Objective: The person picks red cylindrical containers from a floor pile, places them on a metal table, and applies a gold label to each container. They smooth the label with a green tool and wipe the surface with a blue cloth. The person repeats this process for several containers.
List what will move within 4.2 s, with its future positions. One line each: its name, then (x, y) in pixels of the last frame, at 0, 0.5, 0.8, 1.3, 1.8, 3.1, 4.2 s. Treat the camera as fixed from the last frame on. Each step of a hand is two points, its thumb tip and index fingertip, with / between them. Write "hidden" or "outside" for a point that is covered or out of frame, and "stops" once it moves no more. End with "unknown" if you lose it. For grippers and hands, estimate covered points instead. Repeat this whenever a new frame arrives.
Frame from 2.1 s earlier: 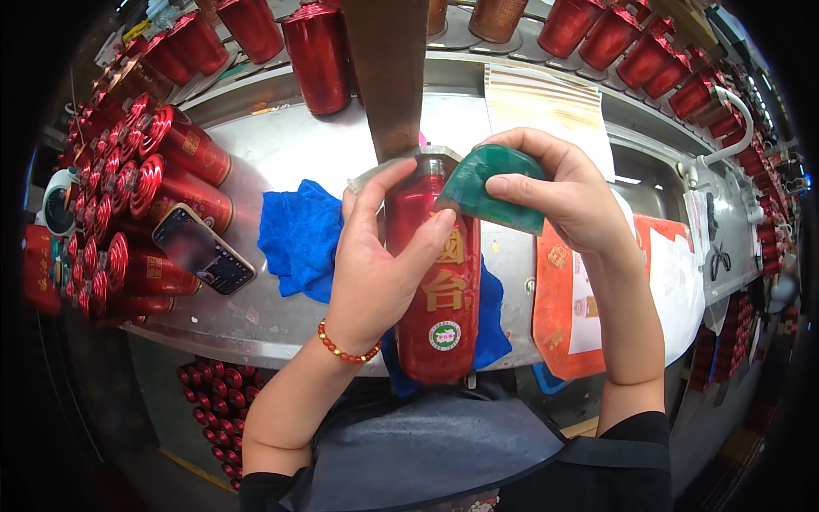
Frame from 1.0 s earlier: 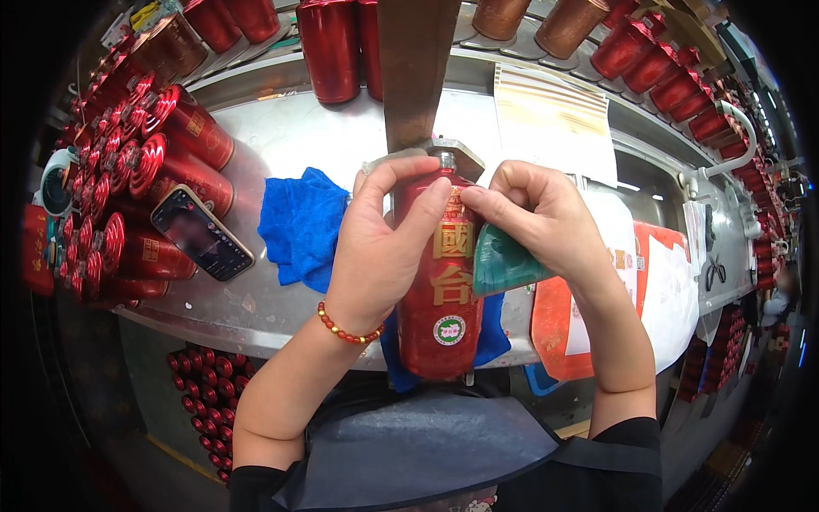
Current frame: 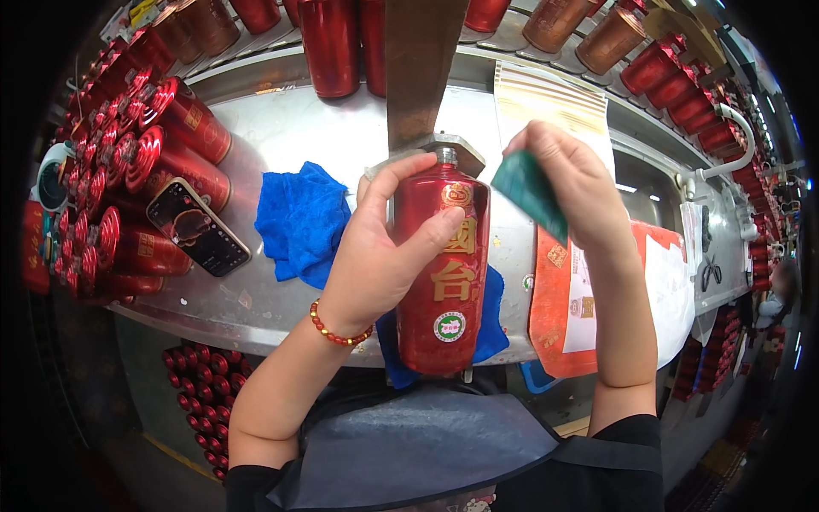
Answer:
green plastic scraper: (529, 192) (502, 177) (499, 179) (505, 191) (521, 247) (497, 381) (452, 394)
left hand: (455, 213)/(432, 167) (457, 214)/(432, 165) (411, 189)/(421, 163) (421, 216)/(405, 175) (434, 219)/(405, 168) (453, 345)/(402, 233) (467, 335)/(403, 234)
right hand: (522, 132)/(503, 160) (497, 173)/(496, 144) (487, 203)/(480, 170) (501, 185)/(498, 165) (517, 245)/(514, 229) (514, 379)/(495, 368) (488, 381)/(463, 368)

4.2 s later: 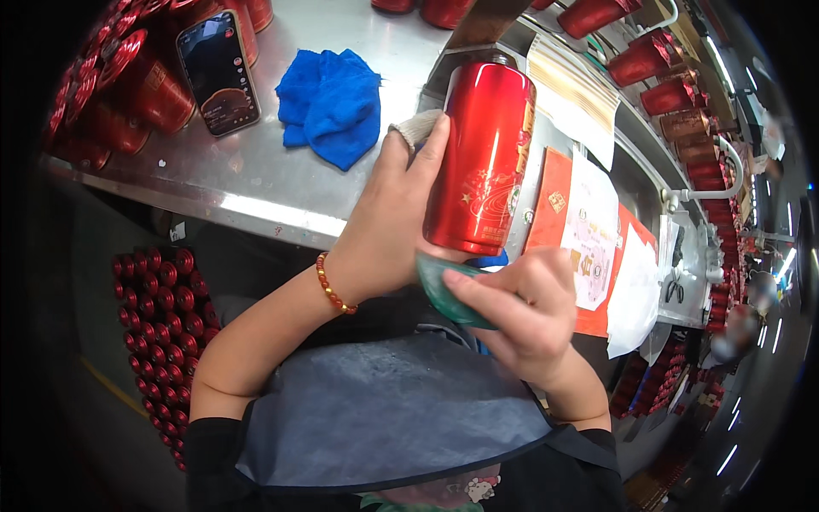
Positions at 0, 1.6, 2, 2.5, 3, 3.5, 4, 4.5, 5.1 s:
green plastic scraper: (454, 291) (561, 83) (557, 71) (520, 119) (500, 104) (493, 206) (577, 202) (496, 227) (470, 150)
crumpled blue cloth: (329, 105) (329, 105) (329, 105) (329, 105) (330, 86) (429, 72) (444, 108) (272, 145) (295, 142)
left hand: (469, 241)/(441, 113) (433, 255)/(420, 131) (444, 237)/(431, 139) (389, 275)/(376, 118) (328, 138)/(340, 92) (437, 54)/(435, 18) (484, 218)/(516, 204) (281, 114)/(305, 120) (451, 262)/(423, 115)
right hand: (491, 286)/(479, 251) (534, 123)/(533, 106) (531, 104)/(531, 87) (517, 110)/(525, 97) (506, 98)/(508, 83) (497, 214)/(487, 203) (580, 200)/(576, 191) (498, 228)/(507, 196) (516, 174)/(506, 142)

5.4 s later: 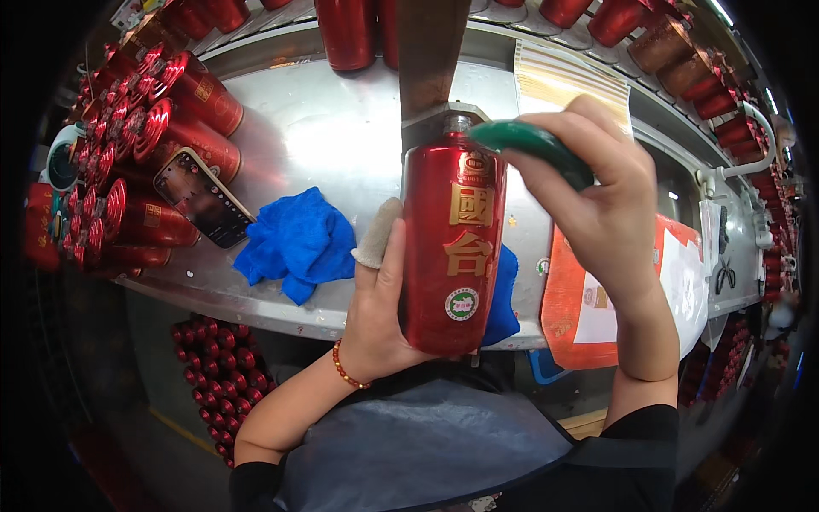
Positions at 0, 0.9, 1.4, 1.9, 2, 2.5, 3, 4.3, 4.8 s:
red bottle with gold label: (452, 243) (456, 239) (463, 244) (457, 241) (456, 240) (449, 241) (469, 240) (454, 242) (451, 242)
green plastic scraper: (531, 146) (498, 240) (559, 134) (530, 237) (556, 236) (543, 183) (555, 141) (499, 166) (519, 126)
left hand: (468, 335)/(398, 214) (473, 336)/(408, 212) (484, 327)/(416, 213) (471, 343)/(401, 215) (465, 344)/(397, 212) (466, 348)/(403, 215) (496, 328)/(422, 207) (472, 336)/(400, 216) (470, 345)/(392, 216)
right hand: (497, 232)/(480, 210) (532, 248)/(506, 211) (552, 164)/(550, 140) (525, 235)/(534, 219) (541, 231)/(545, 220) (549, 204)/(548, 181) (534, 177)/(520, 154) (503, 167)/(500, 146) (492, 170)/(495, 146)

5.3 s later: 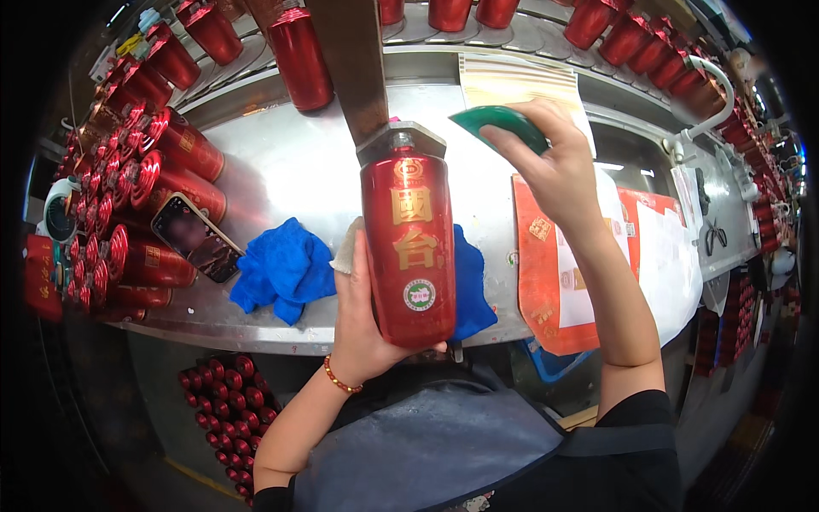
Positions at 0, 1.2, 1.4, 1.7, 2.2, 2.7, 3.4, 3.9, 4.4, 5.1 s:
green plastic scraper: (499, 125) (628, 343) (633, 342) (632, 342) (629, 342) (649, 322) (670, 383) (634, 336) (688, 305) (695, 285)
white cover sheet: (668, 266) (671, 269) (670, 266) (669, 266) (670, 266) (668, 261) (696, 338) (589, 340) hidden hidden
small pink decal label: hidden hidden hidden hidden hidden hidden (671, 293) (671, 293) (673, 294) (691, 211)
left hand: (445, 345)/(354, 232) (412, 337)/(341, 255) (412, 344)/(331, 258) (409, 343)/(331, 256) (402, 337)/(327, 255) (394, 335)/(320, 257) (398, 328)/(334, 250) (399, 327)/(335, 250) (409, 320)/(349, 241) (440, 331)/(379, 240)
right hand: (475, 161)/(469, 139) (637, 306)/(637, 303) (638, 305)/(639, 304) (638, 305)/(638, 304) (638, 304)/(639, 307) (665, 289)/(665, 290) (681, 387)/(673, 385) (648, 322)/(640, 328) (677, 286)/(684, 289) (701, 246)/(704, 242)

